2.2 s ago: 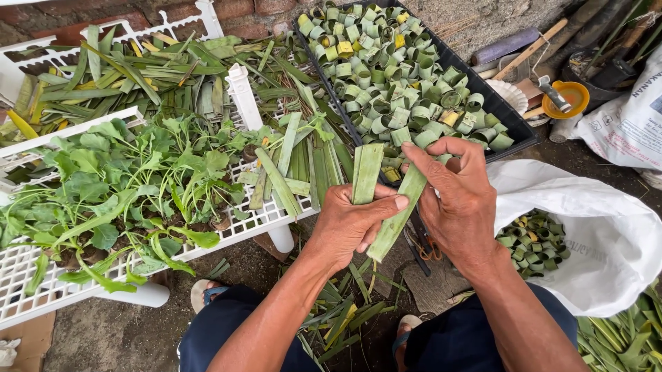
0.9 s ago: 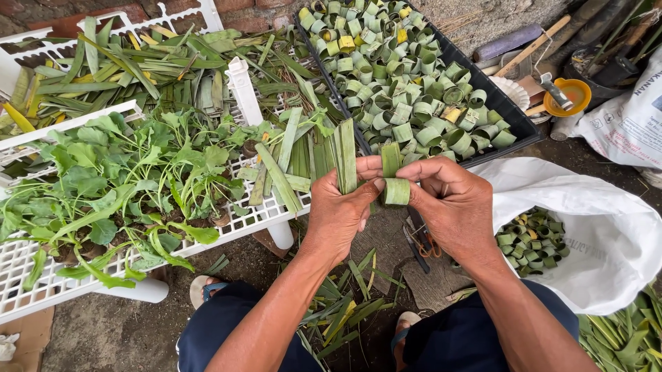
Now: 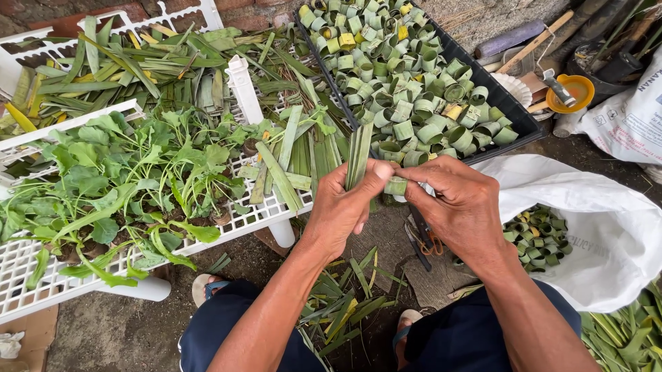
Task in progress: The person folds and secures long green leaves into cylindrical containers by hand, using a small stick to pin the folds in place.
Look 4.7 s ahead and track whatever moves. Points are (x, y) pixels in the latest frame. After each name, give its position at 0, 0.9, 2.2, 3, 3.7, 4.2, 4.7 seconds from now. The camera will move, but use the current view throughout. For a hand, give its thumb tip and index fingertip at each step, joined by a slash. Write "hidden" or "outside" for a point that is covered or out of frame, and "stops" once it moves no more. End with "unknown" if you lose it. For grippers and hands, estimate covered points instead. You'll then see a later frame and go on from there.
bunch of green leaf strips: (358, 161) (339, 157) (402, 204) (363, 177) (346, 164) (354, 167) (343, 162)
green leaf strip: (395, 185) (379, 170) (391, 170) (386, 164) (378, 164) (379, 167) (375, 165)
left hand: (386, 167)/(391, 171) (375, 172)/(369, 162) (384, 194)/(393, 174) (381, 175)/(385, 165) (372, 162)/(377, 157) (375, 167)/(376, 159) (369, 162)/(372, 155)
right hand: (403, 176)/(398, 168) (404, 178)/(392, 159) (398, 183)/(391, 167) (403, 175)/(395, 165) (399, 171)/(385, 161) (400, 168)/(392, 150) (390, 170)/(383, 159)

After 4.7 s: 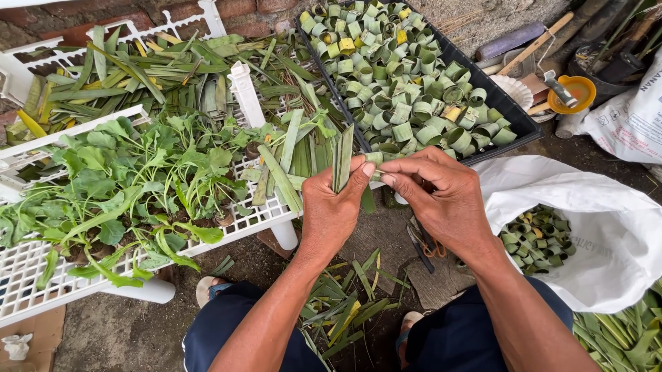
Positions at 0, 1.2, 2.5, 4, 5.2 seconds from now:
bunch of green leaf strips: (342, 163) (378, 199) (318, 158) (402, 75) (408, 200)
left hand: (368, 163)/(371, 156) (373, 183)/(378, 178) (358, 168)/(364, 166) (430, 101)/(419, 97) (435, 220)/(431, 219)
right hand: (389, 170)/(381, 160) (398, 187)/(383, 172) (379, 169)/(370, 150) (514, 171)/(512, 161) (493, 188)/(505, 163)

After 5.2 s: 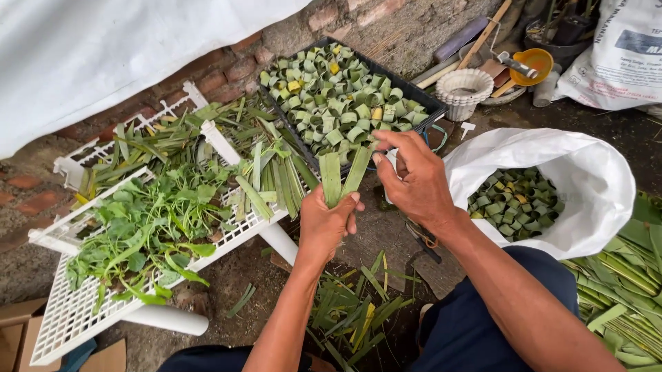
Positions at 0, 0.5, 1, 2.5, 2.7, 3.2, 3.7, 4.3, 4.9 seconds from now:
bunch of green leaf strips: (331, 184) (324, 189) (320, 195) (335, 208) (322, 207) (323, 208) (333, 213) (317, 207) (306, 205)
green leaf strip: (355, 176) (342, 180) (342, 188) (350, 198) (342, 197) (347, 199) (345, 217) (343, 212) (347, 196)
left hand: (355, 195)/(355, 195) (342, 196)/(346, 193) (346, 201)/(346, 201) (346, 219)/(347, 218) (341, 213)/(344, 212) (349, 215)/(347, 217) (355, 221)/(365, 219) (336, 211)/(341, 215) (329, 207)/(338, 203)
right hand: (381, 157)/(376, 135) (356, 170)/(353, 177) (362, 164)/(360, 146) (354, 215)/(341, 214) (404, 166)/(399, 189) (359, 180)/(350, 159) (353, 187)/(342, 171) (370, 173)/(354, 163) (356, 189)/(344, 179)

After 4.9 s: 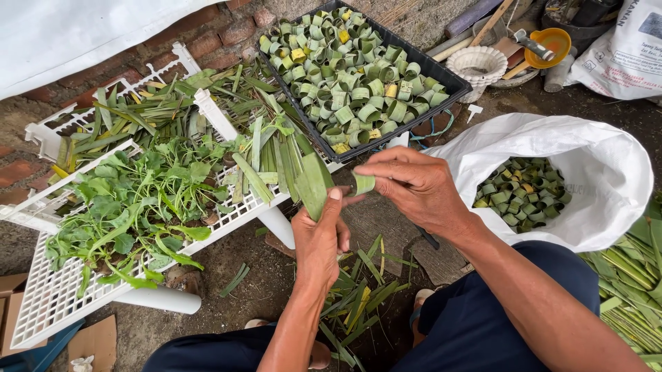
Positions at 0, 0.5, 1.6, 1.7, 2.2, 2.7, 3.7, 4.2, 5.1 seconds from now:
bunch of green leaf strips: (313, 190) (326, 197) (311, 197) (300, 195) (297, 198) (301, 201) (318, 211) (290, 206) (296, 199)
green leaf strip: (362, 183) (355, 193) (353, 200) (348, 201) (347, 204) (333, 190) (334, 189) (341, 200) (340, 196)
long thin stick: hidden hidden (425, 239) (425, 249) (420, 253) hidden hidden hidden hidden
left hand: (339, 193)/(348, 189) (344, 204)/(347, 185) (352, 209)/(351, 200) (348, 205)/(350, 197) (349, 208)/(347, 192) (331, 202)/(331, 190) (336, 204)/(336, 189) (335, 209)/(339, 198) (335, 207)/(343, 195)
right hand: (371, 175)/(360, 164) (361, 192)/(353, 177) (362, 198)/(355, 192) (370, 185)/(358, 191) (359, 186)/(345, 191) (353, 198)/(340, 185) (354, 197)/(343, 191) stops

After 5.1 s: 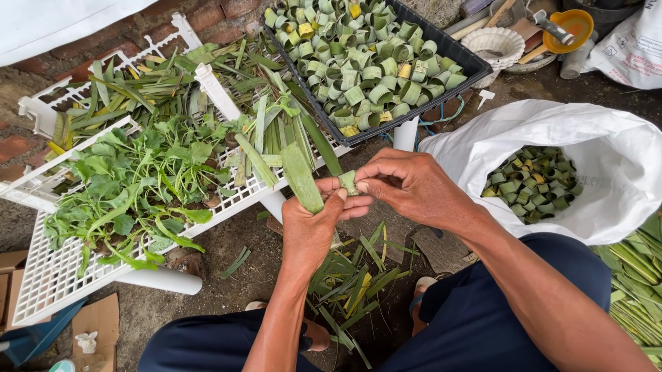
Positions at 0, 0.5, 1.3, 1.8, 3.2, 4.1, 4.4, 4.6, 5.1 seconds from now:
bunch of green leaf strips: (303, 184) (298, 188) (337, 200) (315, 194) (307, 189) (288, 190) (294, 194) (295, 195) (319, 204)
green leaf strip: (349, 183) (344, 178) (415, 76) hidden hidden hidden hidden hidden hidden
green leaf strip: hidden hidden hidden (352, 190) (350, 187) (330, 182) (329, 180) (329, 180) (336, 180)
left hand: (343, 194)/(352, 182) (344, 191)/(347, 181) (349, 197)/(355, 182) (352, 190)/(351, 194) (328, 184)/(338, 179) (326, 185)/(325, 179) (327, 187)/(322, 177) (325, 187)/(321, 177) (333, 193)/(335, 181)
right hand: (364, 179)/(354, 179) (366, 173)/(355, 172) (414, 91)/(423, 69) (374, 152)/(359, 140) (362, 178)/(348, 175) (365, 177)/(340, 157) (350, 185)/(337, 178) (349, 187)/(340, 182) (354, 186)/(345, 185)

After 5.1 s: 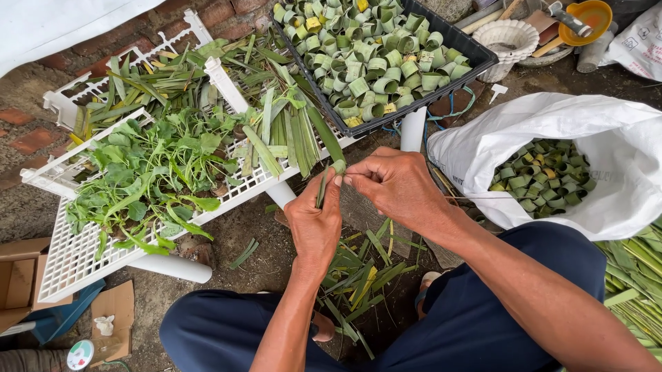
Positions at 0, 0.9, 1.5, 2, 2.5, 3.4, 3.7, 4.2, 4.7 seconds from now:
bunch of green leaf strips: (322, 191) (293, 181) (290, 186) (286, 188) (287, 188) (299, 181) (292, 187) (312, 195) (354, 46)
green leaf strip: (338, 167) (335, 180) (332, 183) (328, 187) (327, 187) (329, 167) (329, 174) (333, 165) hidden
long thin stick: (450, 196) (436, 175) (427, 160) (420, 159) (414, 161) (427, 177) (431, 182) (464, 193) (511, 154)
left hand: (335, 181)/(337, 169) (329, 179)/(335, 174) (327, 188)/(328, 185) (323, 190)/(324, 186) (324, 192)/(325, 187) (326, 186)/(330, 179) (329, 181)/(328, 179) (334, 179)/(337, 175) (363, 58)/(363, 49)
right hand: (355, 174)/(347, 172) (351, 171)/(344, 175) (344, 174)/(335, 177) (339, 179)/(329, 182) (338, 178)/(330, 184) (345, 174)/(337, 177) (347, 177)/(343, 181) (366, 147)/(363, 145) (380, 177)/(374, 178)

